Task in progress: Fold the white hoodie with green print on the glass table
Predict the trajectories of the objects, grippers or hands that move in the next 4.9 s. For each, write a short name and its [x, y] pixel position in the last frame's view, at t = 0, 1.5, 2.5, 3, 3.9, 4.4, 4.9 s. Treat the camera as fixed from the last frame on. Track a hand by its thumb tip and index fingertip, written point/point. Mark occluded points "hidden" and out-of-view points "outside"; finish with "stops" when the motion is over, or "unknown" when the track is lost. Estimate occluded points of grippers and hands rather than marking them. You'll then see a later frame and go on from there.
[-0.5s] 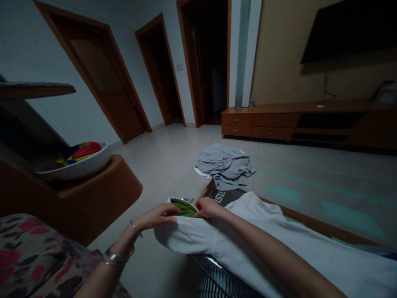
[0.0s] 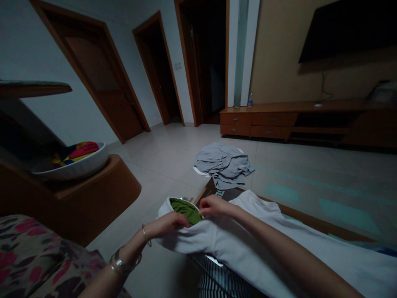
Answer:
white hoodie with green print: [257, 247] [262, 250] [260, 249] [264, 249] [268, 246] [286, 245] [317, 280]
left hand: [185, 227]/[192, 232] [172, 225]/[179, 218] [162, 200]/[158, 205] [158, 204]/[153, 207] [154, 206]/[150, 212] [155, 201]/[155, 197] unknown
right hand: [200, 214]/[201, 213] [216, 220]/[214, 222] [219, 220]/[218, 220] [249, 193]/[249, 190] [236, 193]/[234, 191] [214, 234]/[209, 219] [276, 216]/[267, 208]

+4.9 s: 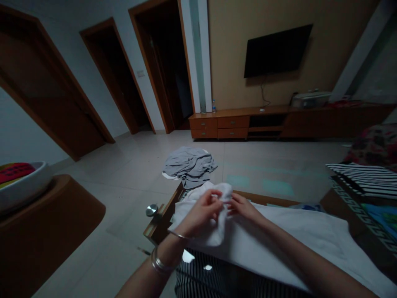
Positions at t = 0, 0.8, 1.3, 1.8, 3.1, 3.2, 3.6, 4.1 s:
white hoodie with green print: [245, 238] [256, 237] [253, 236] [254, 235] [259, 232] [259, 232] [255, 230] [243, 230]
right hand: [226, 201]/[221, 197] [242, 207]/[239, 199] [241, 204]/[238, 201] [234, 206]/[232, 208] [236, 214]/[231, 201] [229, 223]/[223, 208] [225, 193]/[224, 192] unknown

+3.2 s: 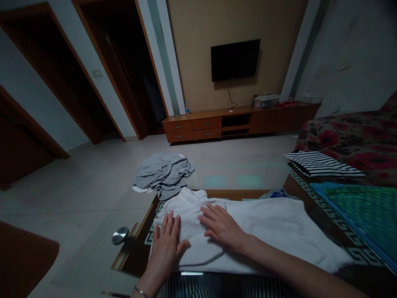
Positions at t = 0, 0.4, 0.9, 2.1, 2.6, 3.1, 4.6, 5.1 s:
white hoodie with green print: [236, 233] [231, 235] [222, 236] [227, 232] [227, 232] [231, 236] [218, 241] [199, 226]
left hand: [184, 240]/[177, 219] [178, 225]/[180, 218] [181, 225]/[185, 215] [186, 231]/[189, 214] [215, 224]/[218, 206] [226, 216]/[226, 204] [229, 177]/[238, 172] [172, 187]/[177, 188]
right hand: [208, 231]/[201, 216] [201, 200]/[201, 199] unknown

